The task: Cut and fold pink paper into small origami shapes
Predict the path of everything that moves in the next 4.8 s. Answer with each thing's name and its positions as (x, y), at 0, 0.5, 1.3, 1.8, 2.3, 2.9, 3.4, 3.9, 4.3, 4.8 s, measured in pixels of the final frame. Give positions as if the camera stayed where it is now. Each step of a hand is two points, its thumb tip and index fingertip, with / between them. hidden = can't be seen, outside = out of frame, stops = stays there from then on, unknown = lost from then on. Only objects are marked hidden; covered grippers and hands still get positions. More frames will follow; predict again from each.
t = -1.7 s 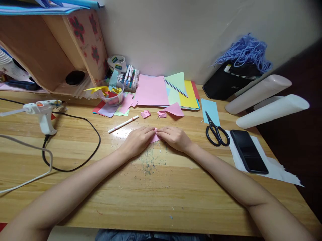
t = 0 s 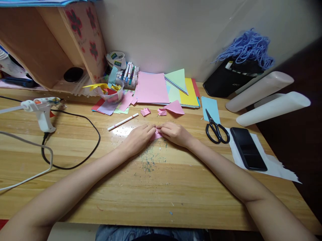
left hand: (152, 134)/(155, 133) (155, 136)/(157, 132) (155, 136)/(154, 136) (152, 135)/(152, 135) (153, 135)/(155, 133) (152, 139)/(156, 136) (154, 140)/(156, 137) (153, 134)/(153, 133) (151, 131)/(146, 126) (149, 129)/(146, 127)
right hand: (161, 132)/(160, 135) (162, 132)/(158, 133) (164, 132)/(168, 136) (162, 133)/(160, 133) (161, 133)/(160, 133) (163, 132)/(159, 132) (164, 133)/(167, 136) (162, 132)/(159, 131) (161, 132)/(156, 130) (159, 133)/(155, 131)

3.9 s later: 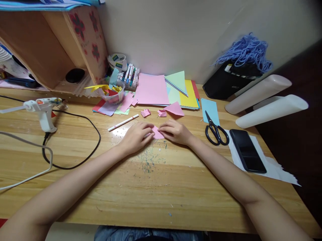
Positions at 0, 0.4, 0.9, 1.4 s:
left hand: (153, 135)/(153, 134) (151, 131)/(146, 127) (149, 130)/(146, 128) (150, 131)/(147, 130)

